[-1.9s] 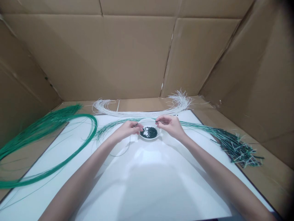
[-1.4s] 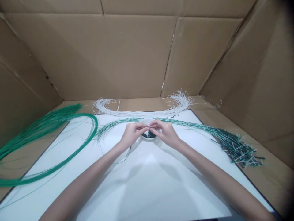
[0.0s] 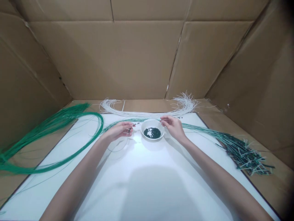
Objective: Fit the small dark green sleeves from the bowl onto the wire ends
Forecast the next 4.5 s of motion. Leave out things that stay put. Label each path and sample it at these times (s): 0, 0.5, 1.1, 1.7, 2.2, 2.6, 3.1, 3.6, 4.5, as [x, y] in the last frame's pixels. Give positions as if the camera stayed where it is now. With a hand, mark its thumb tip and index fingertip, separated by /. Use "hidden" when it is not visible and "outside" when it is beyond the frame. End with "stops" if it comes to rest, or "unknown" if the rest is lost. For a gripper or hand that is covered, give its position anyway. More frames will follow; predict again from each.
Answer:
thin green wire with dark sleeves: [129, 138] [148, 123] [145, 127] [145, 128] [146, 126] [145, 125] [146, 125] [147, 125] [145, 123]
left hand: [133, 127]/[135, 127] [143, 126]/[145, 121] [145, 129]/[145, 121] [145, 129]/[145, 124] [144, 127]/[144, 124] [142, 126]/[143, 122] [143, 127]/[145, 126] [144, 127]/[145, 127] [142, 124]/[143, 125]
right hand: [162, 121]/[160, 119] [164, 126]/[161, 119] [147, 126]/[145, 126] [148, 128]/[146, 128] [148, 127]/[146, 126] [150, 127]/[147, 124] [151, 128]/[147, 126] [152, 126]/[148, 125] [151, 129]/[149, 122]

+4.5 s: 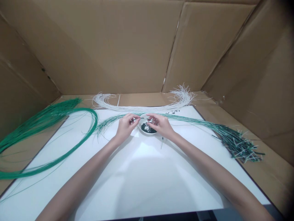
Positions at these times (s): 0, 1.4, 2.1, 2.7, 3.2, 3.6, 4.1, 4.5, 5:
thin green wire with dark sleeves: [142, 118] [149, 124] [139, 120] [138, 123] [136, 123] stops
left hand: [139, 119]/[140, 119] [148, 130]/[154, 128] [139, 120]/[142, 118] [141, 126]/[143, 123] [143, 128]/[144, 127] stops
right hand: [148, 123]/[146, 116] [148, 124]/[149, 117] [153, 128]/[151, 131] [151, 123]/[151, 122] [150, 127]/[150, 125] stops

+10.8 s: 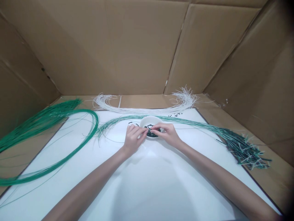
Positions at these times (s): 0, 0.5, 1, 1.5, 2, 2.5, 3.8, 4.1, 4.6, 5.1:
right hand: [152, 131]/[151, 130] [153, 131]/[151, 130] [153, 131]/[151, 131] [153, 132]/[150, 132] [152, 132]/[151, 131] [153, 133]/[151, 128] [154, 128]/[153, 127] [153, 131]/[152, 127] [154, 129]/[152, 126] [156, 127]/[154, 122]

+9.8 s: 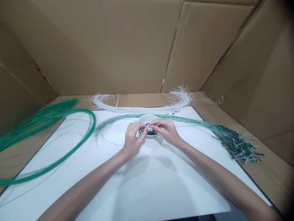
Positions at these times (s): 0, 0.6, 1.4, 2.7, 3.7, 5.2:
right hand: [152, 127]/[149, 126] [151, 127]/[151, 126] [153, 127]/[149, 128] [152, 126]/[151, 125] [153, 127]/[151, 126] [157, 122]/[155, 124]

